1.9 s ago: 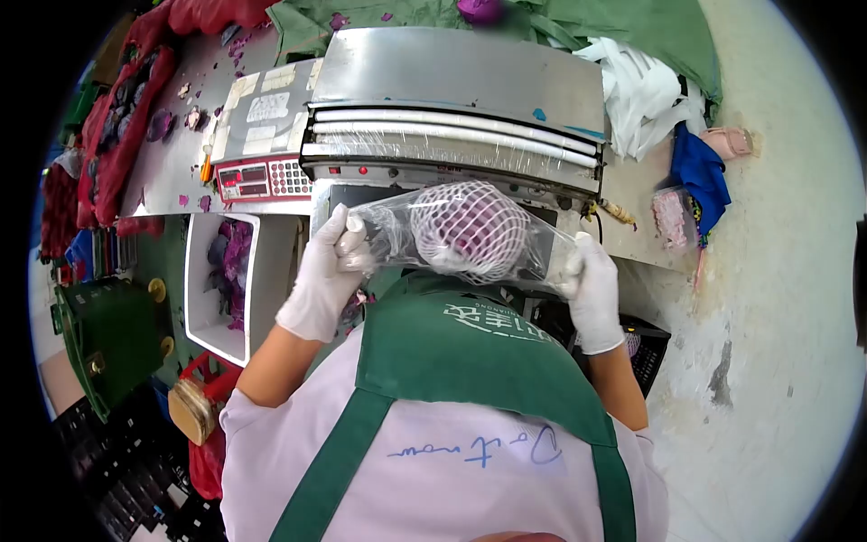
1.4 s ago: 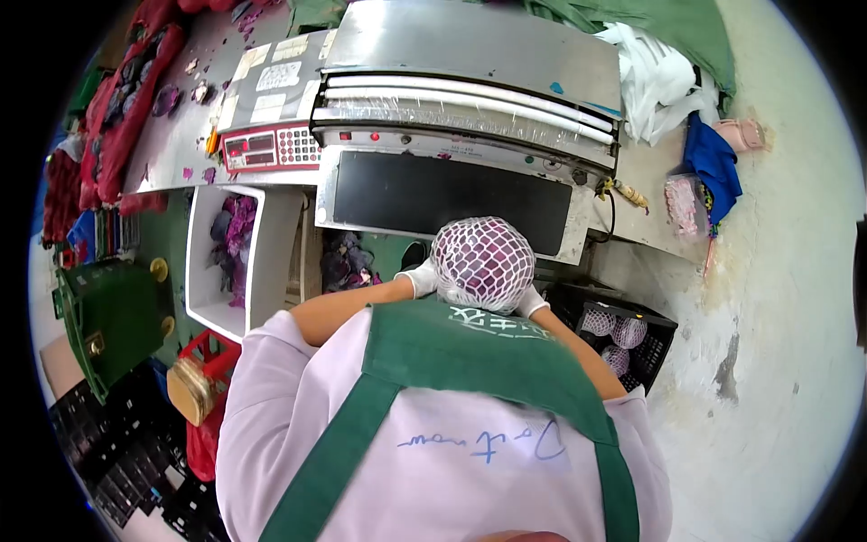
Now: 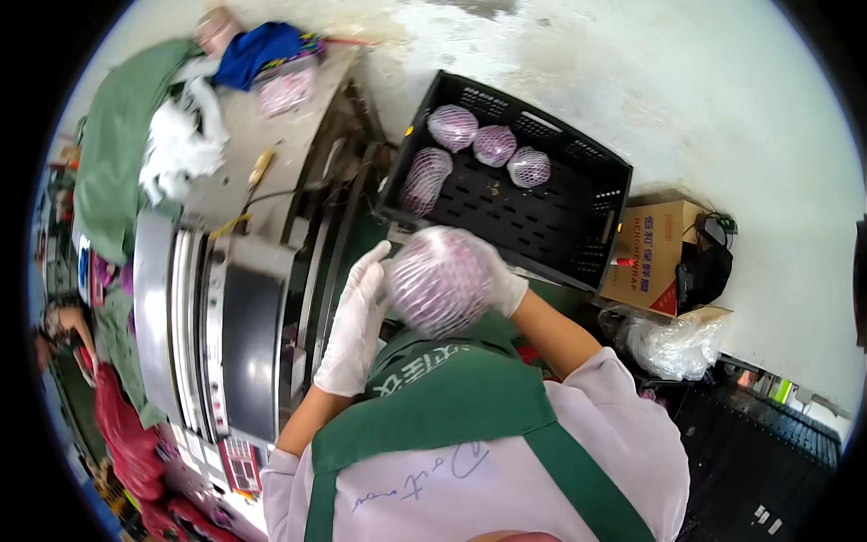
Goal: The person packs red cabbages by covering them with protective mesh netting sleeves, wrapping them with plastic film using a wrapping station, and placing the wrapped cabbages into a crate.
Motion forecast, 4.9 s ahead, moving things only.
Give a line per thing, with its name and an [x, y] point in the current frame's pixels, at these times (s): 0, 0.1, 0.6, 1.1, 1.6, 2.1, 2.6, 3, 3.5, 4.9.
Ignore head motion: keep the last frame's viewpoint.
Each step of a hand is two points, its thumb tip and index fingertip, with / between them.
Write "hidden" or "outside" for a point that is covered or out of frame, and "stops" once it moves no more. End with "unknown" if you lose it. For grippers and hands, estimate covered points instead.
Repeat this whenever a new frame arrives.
red cabbage in white mesh: [440, 280] [507, 240] [566, 180] [518, 171] [518, 171] [518, 171] hidden hidden hidden hidden
large red cabbage: hidden hidden hidden [111, 400] [136, 362] [146, 357] [178, 459] [193, 459] stops
white mesh sleeve: hidden hidden hidden hidden hidden hidden hidden hidden [135, 140] [202, 464]
clear plastic film sheet: [440, 280] [521, 223] [568, 166] [301, 273] hidden hidden hidden hidden hidden hidden
left hand: [370, 263]/[388, 250] [392, 244]/[408, 238] [373, 238]/[386, 242] [205, 370]/[191, 348] [144, 360]/[128, 353] [140, 374]/[154, 361] [177, 457]/[171, 456] [190, 459]/[178, 463] [194, 493]/[194, 492] [226, 482]/[220, 476]
right hand: [457, 233]/[424, 235] [531, 208]/[506, 200] [593, 178]/[576, 173] [283, 209]/[278, 201] [266, 223]/[274, 225] [291, 211]/[300, 214] [265, 220]/[276, 218] [195, 143]/[194, 141] [118, 146]/[111, 145] [174, 473]/[167, 462]

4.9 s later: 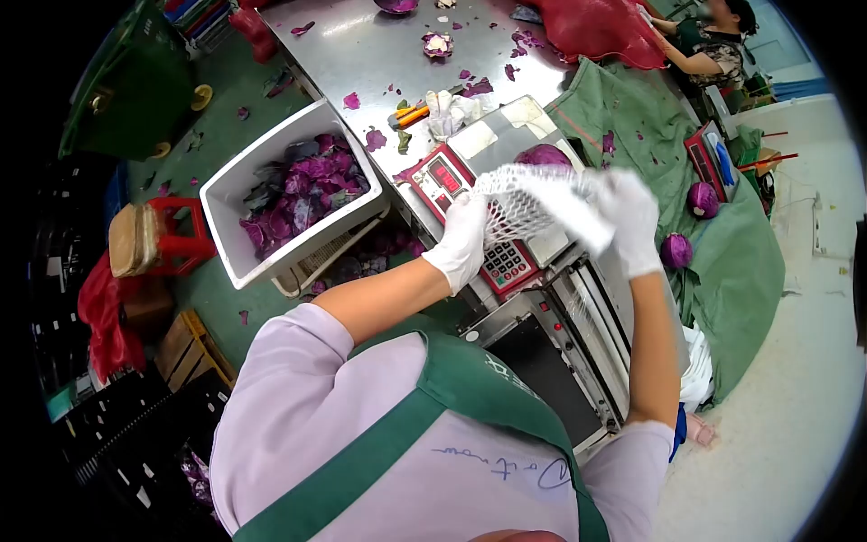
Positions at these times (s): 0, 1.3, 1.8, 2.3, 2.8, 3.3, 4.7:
large red cabbage: [543, 165] [621, 431] [645, 422] [657, 335] [666, 342] [666, 342] [612, 449]
white mesh sleeve: [535, 203] [625, 430] [638, 424] [653, 337] [666, 343] [666, 343] [612, 449]
clear plastic film sheet: hidden hidden hidden hidden [685, 430] [702, 368] [672, 496]
left hand: [482, 198]/[494, 193] [626, 370]/[621, 399] [691, 389]/[686, 404] [692, 323]/[691, 322] [605, 317]/[624, 333] [664, 353]/[715, 316] [564, 364]/[568, 380]
right hand: [588, 184]/[600, 185] [665, 442]/[654, 418] [690, 415]/[686, 390] [684, 329]/[676, 321] [637, 408]/[636, 403] [704, 363]/[716, 350] [613, 451]/[600, 458]

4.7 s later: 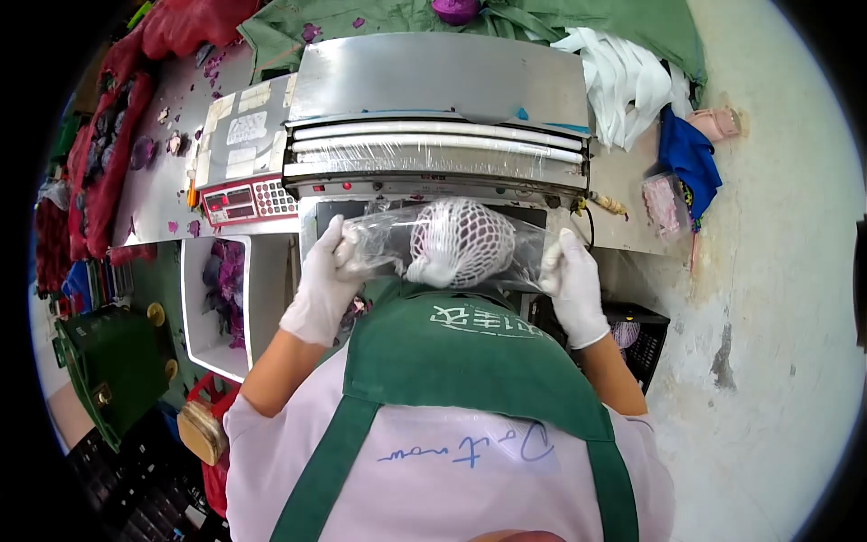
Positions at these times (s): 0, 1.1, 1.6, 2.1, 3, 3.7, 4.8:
red cabbage in white mesh: hidden [581, 416] [581, 416] [581, 416] [581, 416] [597, 418] [597, 388]
large red cabbage: [462, 243] [374, 370] [408, 413] [570, 420] [590, 357] stops
white mesh sleeve: [462, 243] [374, 370] [408, 414] [570, 420] [590, 357] stops
clear plastic film sheet: hidden hidden [578, 415] [578, 415] [578, 415] [598, 418] hidden
clear plastic film sheet: [454, 247] [368, 371] [411, 415] [573, 423] [591, 357] stops
left hand: [331, 217]/[352, 224] [410, 331]/[420, 326] [414, 390]/[447, 351] [597, 379]/[589, 371] [565, 381]/[554, 374] [580, 394]/[570, 393] [434, 11]/outside
right hand: [567, 232]/[553, 257] [410, 285]/[423, 298] [412, 341]/[395, 333] [590, 418]/[576, 395] [595, 365]/[590, 354] [595, 428]/[597, 413] [580, 252]/[569, 249]

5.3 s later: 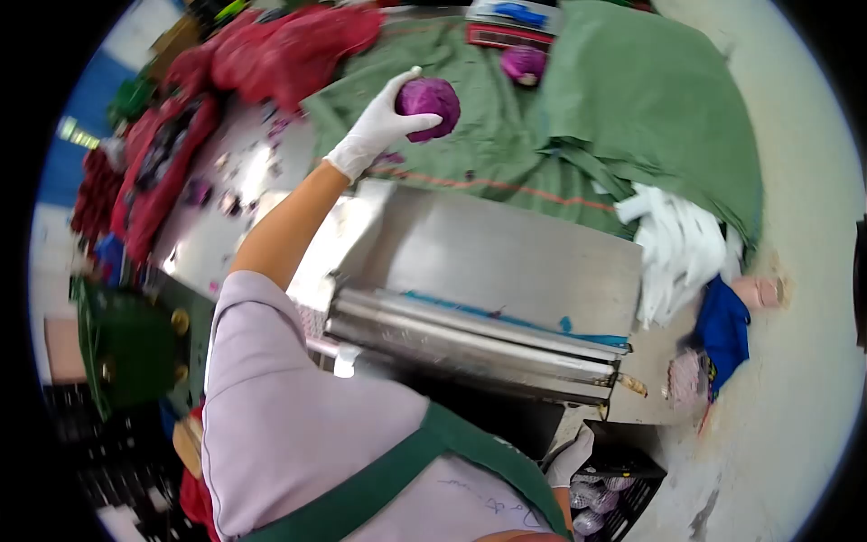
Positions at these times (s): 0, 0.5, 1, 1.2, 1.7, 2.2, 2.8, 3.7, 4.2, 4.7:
bright purple cabbage: [428, 108] [248, 275] [245, 281] [245, 281] [266, 256] [448, 266] [480, 281] [501, 297] [501, 297] [499, 287]
clear plastic film sheet: hidden hidden hidden hidden hidden hidden hidden hidden [472, 363] [480, 268]
left hand: [437, 121]/[418, 74] [273, 278]/[237, 250] [171, 350]/[162, 347] [167, 363]/[158, 359] [282, 271]/[244, 232] [446, 244]/[456, 219] [468, 240]/[479, 238] [385, 303]/[397, 279] [409, 339]/[425, 330] [483, 341]/[504, 248]
right hand: [588, 430]/[577, 424] [593, 418]/[582, 413] [597, 413]/[588, 407] [595, 412]/[586, 408] [594, 413]/[585, 408] [597, 424]/[597, 420] [534, 291]/[534, 269] [608, 354]/[613, 319] [549, 377]/[553, 376] [546, 282]/[525, 240]

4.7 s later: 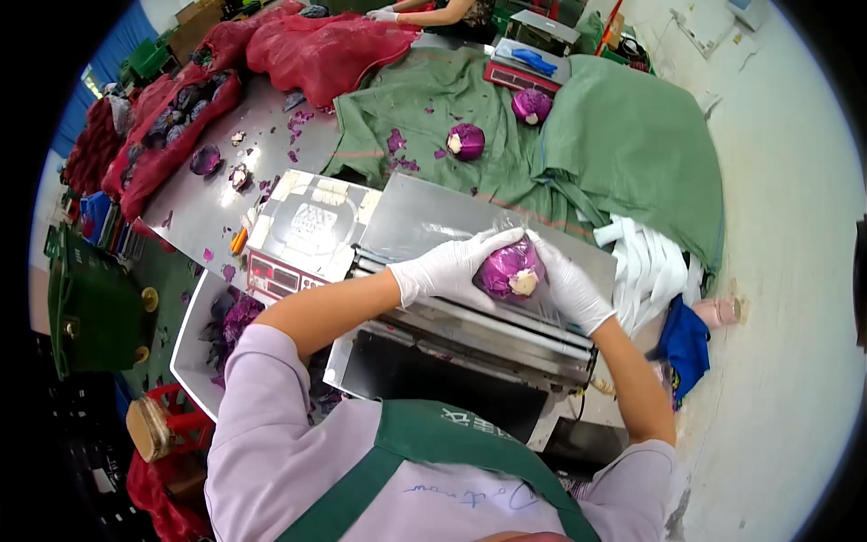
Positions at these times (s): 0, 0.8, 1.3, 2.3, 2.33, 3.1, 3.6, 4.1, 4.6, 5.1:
bright purple cabbage: [509, 267] [461, 403] [465, 412] [428, 498] [419, 502] outside outside outside outside hidden
clear plastic film sheet: [494, 251] [435, 376] [456, 413] [427, 497] [418, 501] outside outside outside outside hidden
left hand: [493, 309]/[519, 233] [441, 391]/[449, 406] [394, 364]/[400, 381] [418, 442]/[428, 460] [404, 444]/[422, 464] outside outside outside outside [249, 393]/[236, 371]
right hand: [542, 273]/[532, 233] [485, 420]/[474, 416] [540, 418]/[521, 433] [438, 446]/[454, 452] [428, 451]/[444, 455] outside outside outside outside [429, 469]/[433, 470]

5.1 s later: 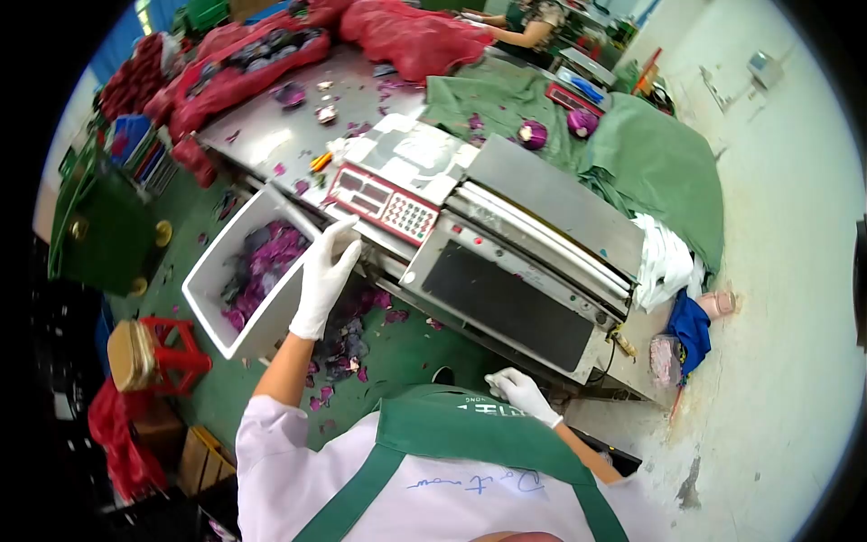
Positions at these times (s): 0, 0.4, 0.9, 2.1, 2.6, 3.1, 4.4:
small red cabbage: [532, 134] [532, 134] [538, 134] [414, 153] [418, 140] [578, 197] [591, 220]
left hand: [358, 245]/[353, 220] [507, 132]/[518, 96] [536, 146]/[547, 125] [407, 136]/[398, 99] [430, 139]/[423, 122] [595, 208]/[587, 178] [527, 213]/[536, 213]
right hand: [493, 378]/[492, 385] [555, 357]/[525, 365] [548, 377]/[521, 384] [590, 344]/[582, 345] [599, 346]/[593, 343] [620, 286]/[619, 279] [610, 271]/[611, 275]

